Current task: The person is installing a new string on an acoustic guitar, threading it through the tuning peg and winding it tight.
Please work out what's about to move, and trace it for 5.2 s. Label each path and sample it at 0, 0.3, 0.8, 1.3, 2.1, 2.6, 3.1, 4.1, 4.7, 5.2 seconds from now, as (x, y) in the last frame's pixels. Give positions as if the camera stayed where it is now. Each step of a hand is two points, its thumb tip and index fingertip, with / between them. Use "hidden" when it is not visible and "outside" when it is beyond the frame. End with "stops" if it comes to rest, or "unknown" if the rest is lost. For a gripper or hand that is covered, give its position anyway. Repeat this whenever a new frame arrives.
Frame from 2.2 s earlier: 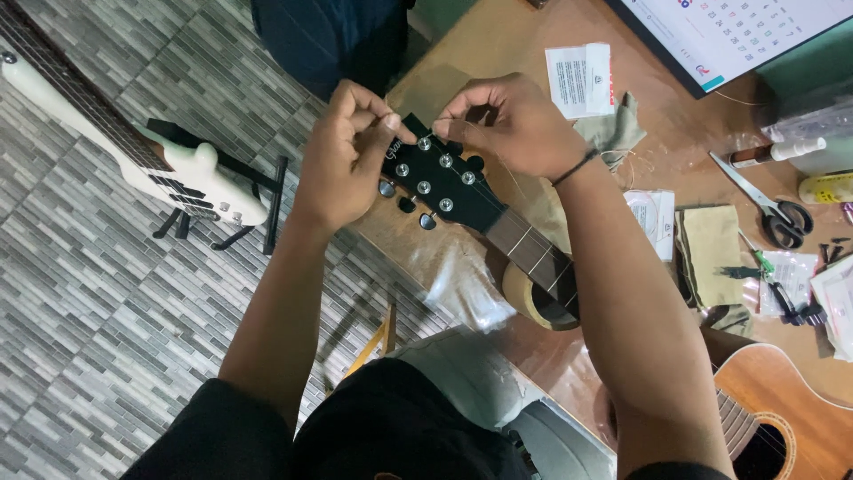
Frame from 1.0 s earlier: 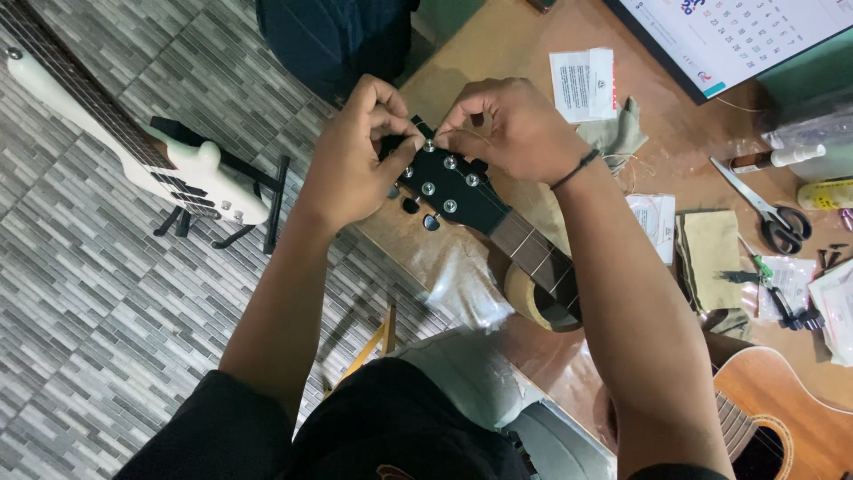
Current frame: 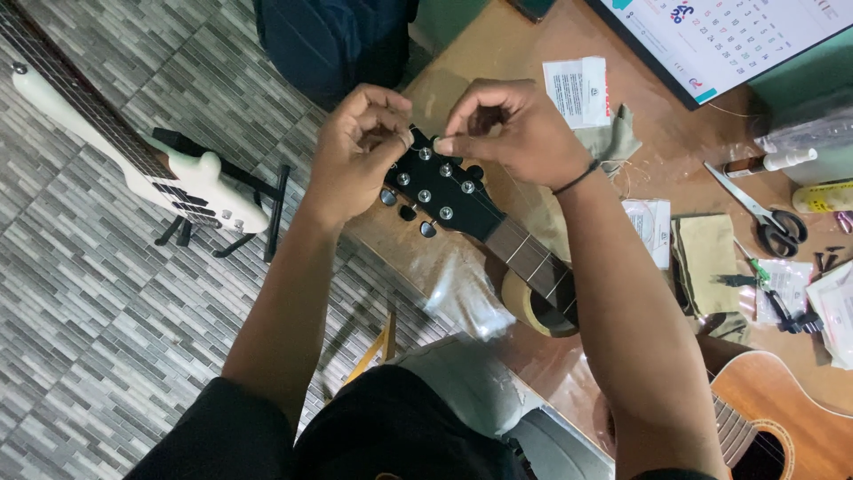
thin metal guitar string: (424, 145) (419, 150) (402, 136) (412, 127) (441, 138) (423, 144) (417, 145) (549, 177) (709, 390) outside
left hand: (409, 136)/(409, 112) (394, 135)/(406, 115) (399, 122)/(386, 100) (409, 106)/(398, 93) (431, 145)/(431, 118) (414, 153)/(419, 144) (413, 156)/(396, 142) (536, 204)/(535, 188) (731, 432)/(702, 394) outside
right hand: (437, 148)/(448, 137) (457, 163)/(443, 149) (456, 146)/(450, 130) (441, 151)/(448, 152) (458, 134)/(460, 143) (439, 143)/(446, 102) (435, 145)/(432, 126) (544, 172)/(545, 175) (720, 381)/(706, 368) outside

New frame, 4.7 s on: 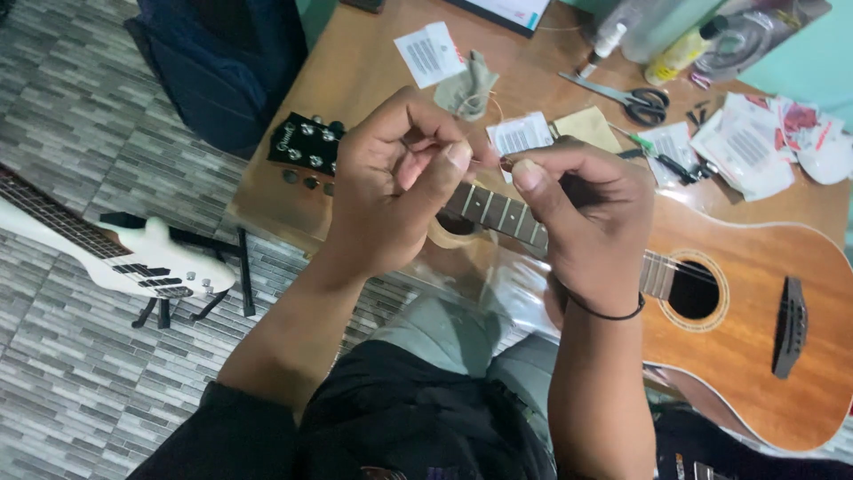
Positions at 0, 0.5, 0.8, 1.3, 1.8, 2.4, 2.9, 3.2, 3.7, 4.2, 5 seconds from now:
thin metal guitar string: (490, 163) (603, 233) (650, 215) (646, 233) (654, 232) (653, 250) (653, 268) (656, 269) (650, 265) (648, 263) (638, 242)
left hand: (463, 151)/(462, 152) (585, 220)/(569, 212) (603, 220)/(585, 214) (625, 238)/(619, 225) (630, 238)/(632, 216) (641, 251)/(638, 252) (633, 263)/(637, 233) (636, 268)/(645, 249) (642, 283)/(638, 258) (644, 256)/(631, 243) (624, 249)/(624, 210)
right hand: (518, 167)/(516, 168) (639, 235)/(627, 245) (667, 249)/(639, 262) (673, 248)/(659, 254) (676, 246)/(668, 255) (680, 254)/(670, 268) (673, 272)/(673, 272) (678, 272)/(674, 271) (667, 266)/(653, 267) (669, 265)/(658, 275) (674, 244)/(680, 258)

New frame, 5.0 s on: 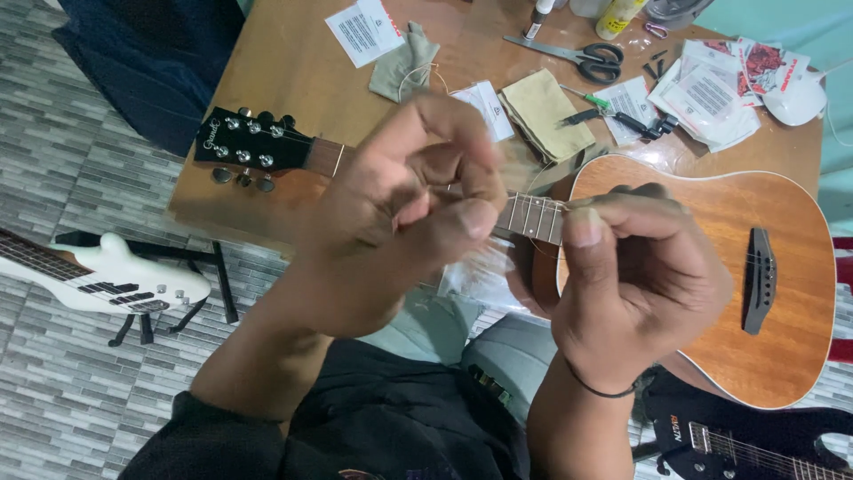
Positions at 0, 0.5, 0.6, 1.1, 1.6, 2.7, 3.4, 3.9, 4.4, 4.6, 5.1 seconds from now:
thin metal guitar string: (549, 208) (539, 251) (541, 254) (522, 233) (521, 254) (503, 264) (519, 248) (482, 57) (462, 56) (378, 55) (225, 51)
left hand: (491, 218)/(489, 174) (516, 243)/(532, 236) (513, 249)/(525, 243) (509, 227)/(519, 220) (501, 244)/(492, 252) (487, 241)/(484, 258) (486, 228)/(476, 239) (413, 12)/(422, 16) (473, 32)/(477, 30) (372, 32)/(373, 52) (201, 42)/(228, 72)
right hand: (583, 206)/(594, 221) (577, 247)/(582, 256) (580, 246)/(585, 251) (521, 248)/(522, 266) (515, 260)/(524, 259) (519, 271)/(522, 273) (552, 250)/(550, 247) (555, 112)/(560, 97) (466, 70)/(466, 63) (383, 59)/(387, 69) (239, 58)/(245, 56)

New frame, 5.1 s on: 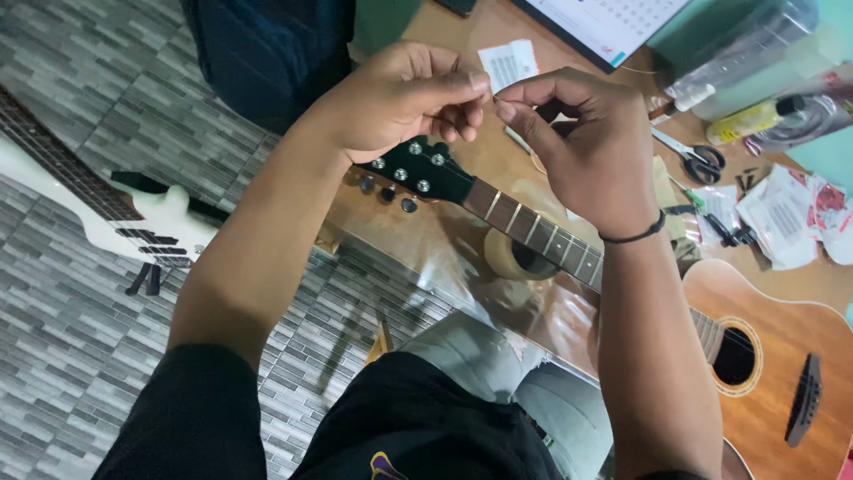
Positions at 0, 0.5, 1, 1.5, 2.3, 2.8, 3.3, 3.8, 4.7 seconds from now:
thin metal guitar string: (494, 96) (404, 86) (387, 122) (428, 93) (744, 183) (725, 177) (771, 213) outside (846, 425)
black string winder and cutter: (725, 232) (725, 232) (725, 232) (725, 232) (725, 232) (697, 211) outside outside outside
left hand: (484, 85)/(486, 114) (361, 59)/(364, 80) (362, 105)/(365, 124) (400, 85)/(395, 65) (804, 118)/(769, 117) (755, 131)/(723, 147) (796, 192)/(777, 202) outside outside/(847, 398)
right hand: (501, 105)/(506, 105) (432, 102)/(436, 109) (415, 139)/(412, 141) (434, 102)/(439, 108) (720, 197)/(711, 195) (726, 231)/(707, 215) outside outside (780, 387)/outside

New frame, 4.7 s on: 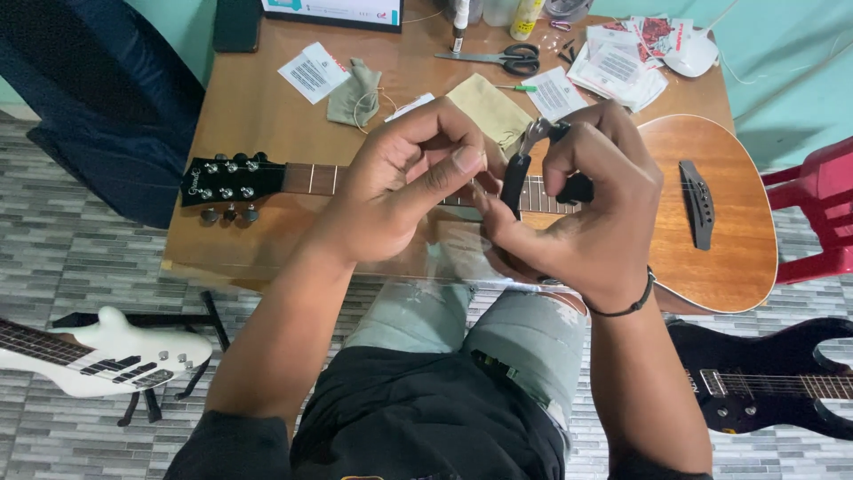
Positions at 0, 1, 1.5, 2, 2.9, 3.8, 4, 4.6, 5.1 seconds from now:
thin metal guitar string: (480, 187) (501, 201) (500, 141) (499, 68) (294, 112) (170, 152) (171, 152) (207, 165) (212, 163)
brown acoustic guitar: (536, 195) (536, 195) (536, 195) (536, 195) (536, 195) (536, 195) (536, 195) (521, 203) (522, 206)
black string winder and cutter: (536, 149) (526, 212) (536, 150) (542, 79) (560, 128) (523, 127) stops
left hand: (478, 160)/(483, 167) (484, 204)/(503, 209) (490, 138)/(480, 152) (496, 56)/(487, 70) outside/(200, 5) (161, 142)/(165, 145) (160, 150)/(176, 156) (188, 169)/(198, 169) (192, 165)/(206, 160)
right hand: (489, 192)/(562, 197) (493, 247)/(558, 249) (524, 182)/(579, 136) (532, 88)/(577, 66) (539, 117)/(545, 102) (174, 151)/(181, 156) (175, 149)/(187, 154) (218, 154)/(223, 157) (229, 157)/(227, 159)

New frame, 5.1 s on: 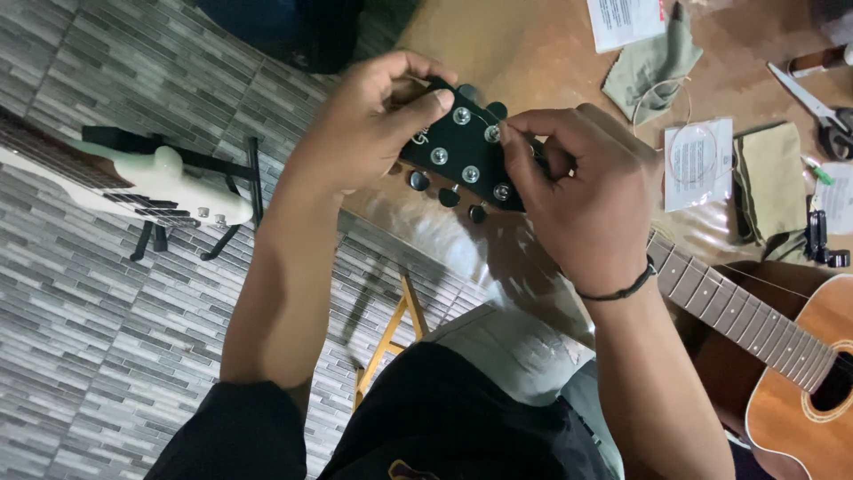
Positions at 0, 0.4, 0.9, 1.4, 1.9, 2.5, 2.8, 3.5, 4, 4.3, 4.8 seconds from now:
thin metal guitar string: (485, 117) (534, 131) (599, 140) (592, 146) (596, 146) (595, 167) (602, 171) (621, 188) (611, 202) (604, 209) (602, 214)
brown acoustic guitar: (726, 309) (794, 353) (572, 177) (543, 183) (544, 172) outside outside outside outside stops
left hand: (449, 100)/(455, 87) (481, 94)/(484, 73) (503, 102)/(528, 63) (507, 110)/(532, 76) (470, 91)/(552, 89) (492, 110)/(547, 99) (492, 77)/(532, 100) (485, 64)/(491, 74) (463, 72)/(496, 36) (458, 56)/(559, 31) (404, 24)/outside
right hand: (515, 124)/(515, 129) (562, 148)/(580, 145) (616, 189)/(632, 189) (659, 203)/(672, 198) (653, 184)/(666, 175) (686, 162)/(717, 153) (719, 181)/(733, 166) (755, 192)/(765, 184) (734, 199)/(743, 187) (729, 208)/(732, 199) (728, 211)/(733, 209)

